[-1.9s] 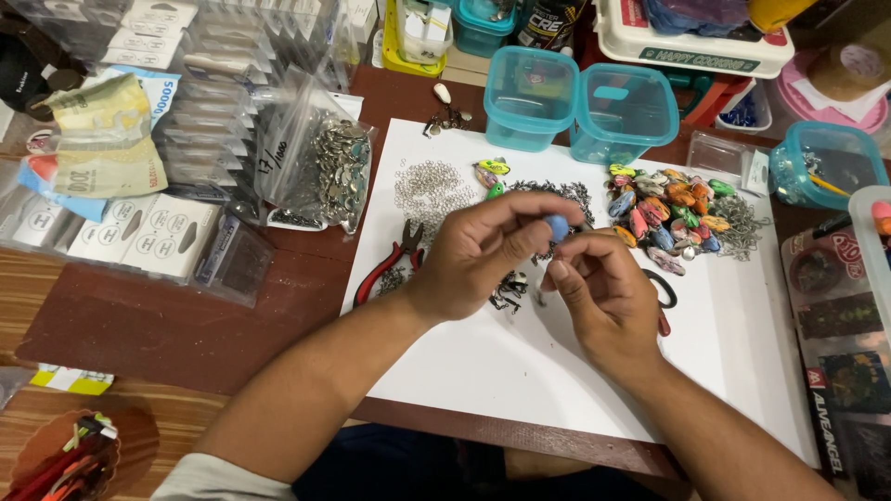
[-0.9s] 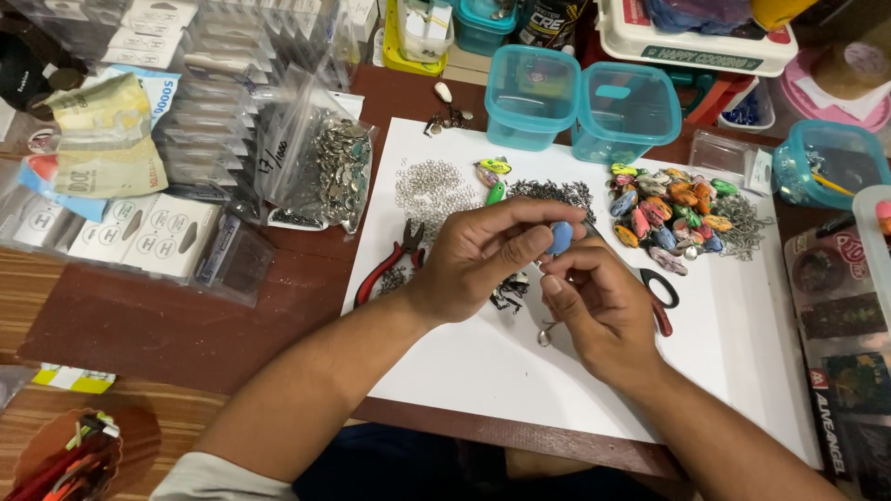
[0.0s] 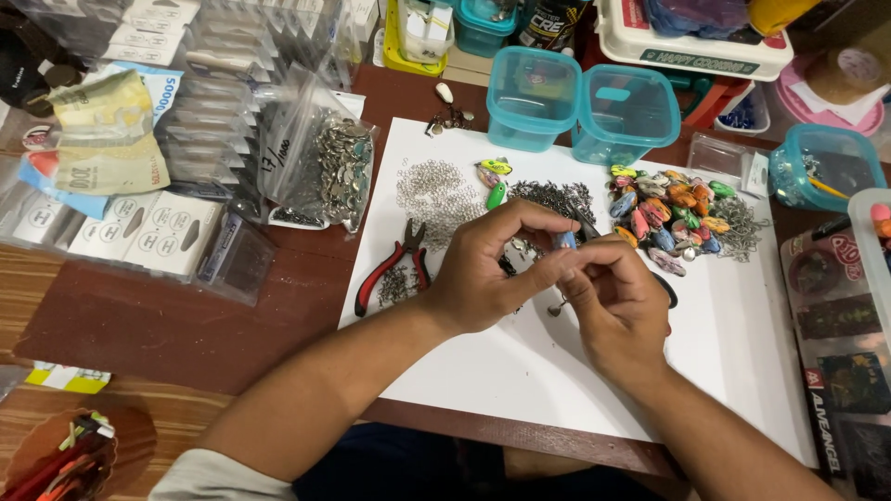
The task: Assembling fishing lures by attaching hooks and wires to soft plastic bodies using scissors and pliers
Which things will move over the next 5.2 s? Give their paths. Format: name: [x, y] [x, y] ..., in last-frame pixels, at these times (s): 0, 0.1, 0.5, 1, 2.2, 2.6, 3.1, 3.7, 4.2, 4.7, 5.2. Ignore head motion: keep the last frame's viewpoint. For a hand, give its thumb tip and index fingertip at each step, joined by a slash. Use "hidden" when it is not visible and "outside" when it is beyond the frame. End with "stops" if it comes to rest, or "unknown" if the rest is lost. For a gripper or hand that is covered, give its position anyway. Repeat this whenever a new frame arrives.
blue soft plastic lure body: [567, 242] [560, 245] [573, 262] [575, 262] [591, 236] [594, 236] [594, 237] [562, 230] [540, 207] [543, 201] [552, 213]
metal hook with spinner blade: [557, 308] [553, 306] hidden hidden hidden hidden hidden [575, 299] [580, 291] [585, 281] [583, 296]
left hand: [567, 259]/[570, 229] [567, 262]/[565, 226] [587, 293]/[576, 243] [585, 295]/[572, 236] [572, 272]/[560, 207] [564, 253]/[557, 206] [566, 256]/[560, 209] [559, 236]/[558, 201] [529, 211]/[517, 161] [522, 204]/[546, 171] [527, 207]/[556, 184]
right hand: [561, 271]/[562, 259] [557, 277]/[559, 260] [601, 244]/[585, 222] [606, 240]/[588, 221] [576, 262]/[592, 228] [576, 261]/[596, 228] [576, 263]/[596, 230] [564, 254]/[573, 244] [570, 253]/[569, 241] [598, 242]/[591, 232] [580, 255]/[583, 242]

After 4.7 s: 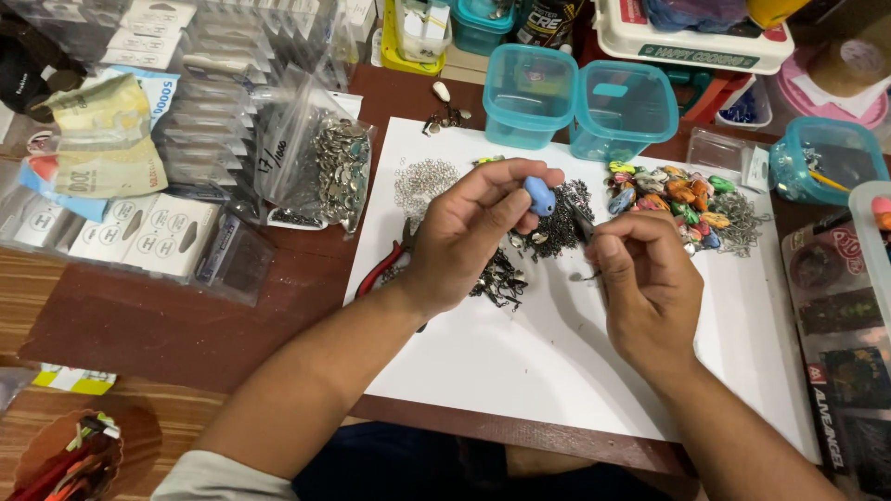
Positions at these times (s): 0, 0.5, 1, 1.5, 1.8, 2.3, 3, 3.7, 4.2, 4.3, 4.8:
blue soft plastic lure body: [540, 196] [550, 209] [566, 230] [570, 234] [568, 233] [568, 232] [570, 238] [572, 247] [561, 257] [559, 258] [551, 224]
metal hook with spinner blade: [583, 277] [581, 292] [569, 286] [570, 286] [568, 285] [567, 286] [568, 285] [563, 285] [565, 293] [565, 294] [567, 302]
left hand: [519, 199]/[544, 166] [523, 203]/[553, 179] [541, 223]/[570, 204] [545, 229]/[572, 209] [543, 226]/[572, 208] [544, 226]/[572, 208] [546, 231]/[574, 214] [551, 239]/[578, 227] [549, 249]/[566, 239] [548, 252]/[563, 244] [527, 214]/[560, 199]
right hand: [596, 237]/[589, 228] [578, 251]/[581, 238] [575, 255]/[578, 242] [577, 255]/[582, 247] [580, 257]/[584, 248] [578, 258]/[582, 249] [580, 256]/[583, 250] [575, 260]/[578, 254] [566, 270]/[563, 259] [565, 271]/[563, 261] [571, 260]/[562, 248]

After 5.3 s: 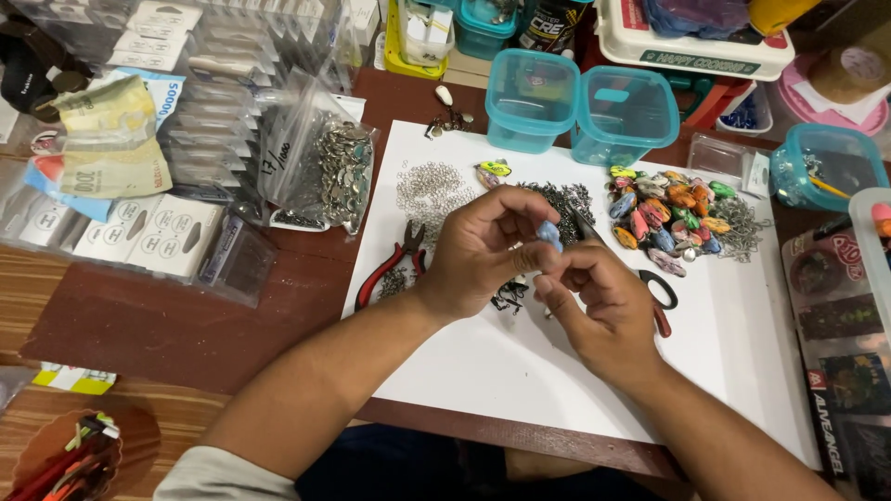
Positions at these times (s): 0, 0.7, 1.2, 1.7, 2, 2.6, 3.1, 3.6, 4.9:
blue soft plastic lure body: [550, 237] [551, 238] [538, 223] [573, 243] [571, 247] [567, 254] [565, 256] [555, 248] [551, 277]
metal hook with spinner blade: [547, 313] hidden hidden [549, 296] hidden hidden hidden hidden [520, 276]
thin metal threading wire: hidden hidden hidden hidden hidden hidden hidden [584, 245] [580, 292]
left hand: [556, 257]/[554, 219] [558, 263]/[555, 219] [535, 221]/[538, 202] [557, 246]/[579, 224] [567, 264]/[587, 237] [580, 268]/[587, 241] [579, 273]/[577, 248] [566, 256]/[559, 250] [561, 302]/[568, 286]
right hand: [537, 282]/[542, 268] [533, 281]/[542, 274] [549, 272]/[551, 264] [594, 253]/[595, 242] [596, 248]/[605, 240] [629, 244]/[625, 240] [600, 260]/[599, 248] [599, 257]/[604, 246] [587, 304]/[592, 301]

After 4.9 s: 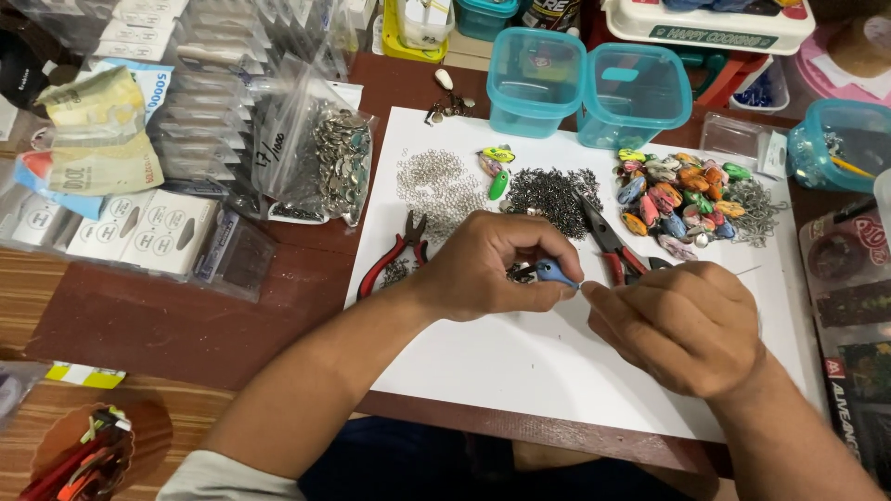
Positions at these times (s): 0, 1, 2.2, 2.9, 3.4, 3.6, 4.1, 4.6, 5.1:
blue soft plastic lure body: [554, 273] [556, 277] [605, 230] [600, 243] [602, 246] [606, 244] [602, 245] [613, 246] [603, 244]
metal hook with spinner blade: [522, 271] [521, 273] hidden hidden hidden [578, 247] [576, 261] [587, 270] [585, 262]
left hand: [565, 299]/[573, 281] [554, 303]/[560, 279] [565, 240]/[566, 228] [571, 255]/[567, 245] [573, 261]/[577, 256] [585, 274]/[581, 240] [574, 248]/[576, 243] [583, 255]/[582, 245] [575, 247]/[575, 241]
right hand: [592, 299]/[598, 297] [615, 303]/[624, 292] [613, 250]/[618, 218] [599, 263]/[604, 234] [604, 263]/[607, 235] [609, 266]/[612, 234] [631, 262]/[634, 227] [662, 241]/[666, 229] [646, 249]/[650, 233]

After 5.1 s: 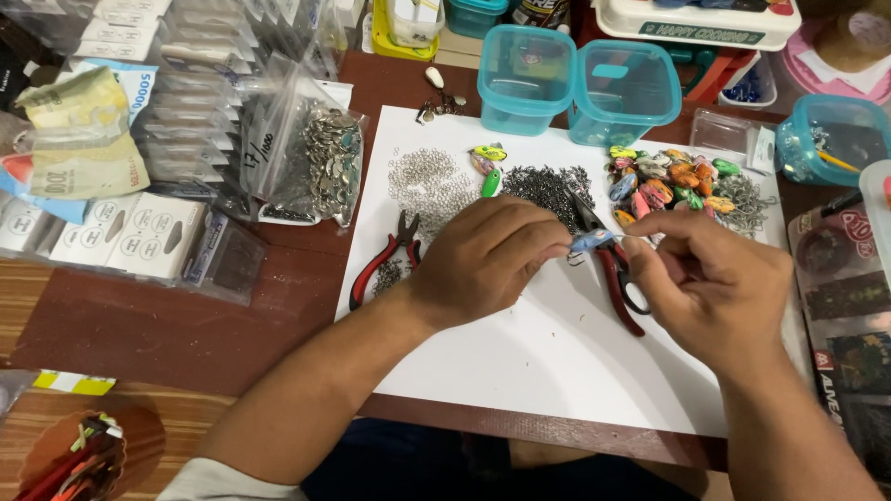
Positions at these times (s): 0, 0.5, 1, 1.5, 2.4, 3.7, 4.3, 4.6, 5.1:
blue soft plastic lure body: [592, 241] [565, 260] [567, 274] [584, 233] [580, 230] [575, 242] [567, 260] [579, 257] [567, 283]
metal hook with spinner blade: [574, 259] [555, 276] [561, 262] [566, 249] hidden hidden [560, 275] [561, 286] hidden
left hand: [563, 243]/[563, 238] [560, 254]/[577, 242] [565, 267]/[578, 260] [570, 270]/[561, 238] [554, 238]/[549, 232] [549, 242]/[555, 238] [547, 237]/[567, 219] [568, 268]/[585, 242] [565, 273]/[580, 256]
right hand: [635, 245]/[638, 229] [603, 248]/[605, 240] [601, 263]/[600, 247] [617, 242]/[613, 232] [617, 239]/[621, 219] [592, 252]/[588, 228] [597, 265]/[580, 241] [599, 263]/[607, 247] [592, 264]/[599, 254]

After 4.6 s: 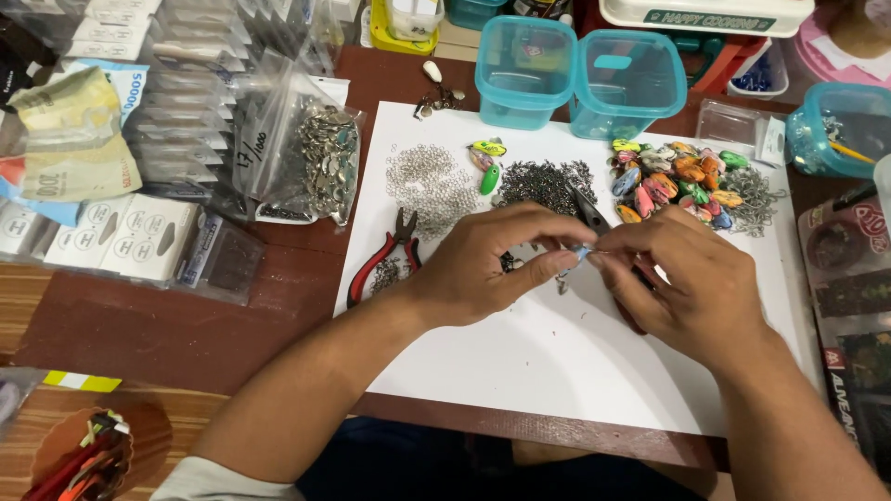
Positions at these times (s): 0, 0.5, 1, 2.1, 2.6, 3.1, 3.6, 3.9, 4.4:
blue soft plastic lure body: [579, 253] [566, 279] [568, 274] [577, 259] [572, 263] [567, 267] [562, 271] [568, 262] [573, 259]
left hand: [567, 265]/[585, 238] [565, 270]/[580, 252] [570, 262]/[571, 254] [578, 274]/[578, 250] [576, 266]/[574, 250] [572, 264]/[574, 256] [570, 263]/[569, 260] [566, 259]/[564, 244] [568, 277]/[565, 243]

